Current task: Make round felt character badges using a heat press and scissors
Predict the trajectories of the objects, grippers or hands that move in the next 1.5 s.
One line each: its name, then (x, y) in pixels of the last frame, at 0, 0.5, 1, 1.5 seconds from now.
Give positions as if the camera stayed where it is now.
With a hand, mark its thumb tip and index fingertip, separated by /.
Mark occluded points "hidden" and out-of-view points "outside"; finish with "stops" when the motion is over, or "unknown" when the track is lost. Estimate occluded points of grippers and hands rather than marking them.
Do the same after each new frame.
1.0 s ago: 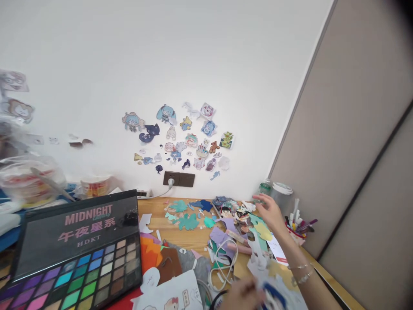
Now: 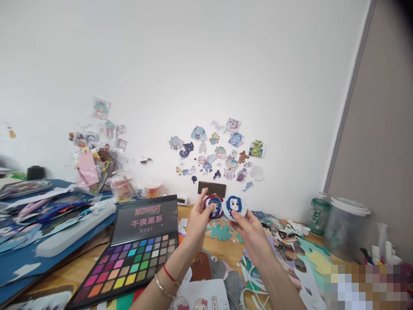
round white badge with blue-haired character: (235, 206) (227, 216) (222, 223) (233, 245)
round dark blue and red character badge: (214, 206) (212, 218) (211, 226) (221, 253)
left hand: (215, 203)/(207, 189) (212, 211)/(214, 206) (213, 214)/(215, 214) (223, 239)/(223, 235)
right hand: (233, 210)/(233, 206) (228, 218)/(228, 217) (221, 223)/(224, 224) (232, 240)/(233, 241)

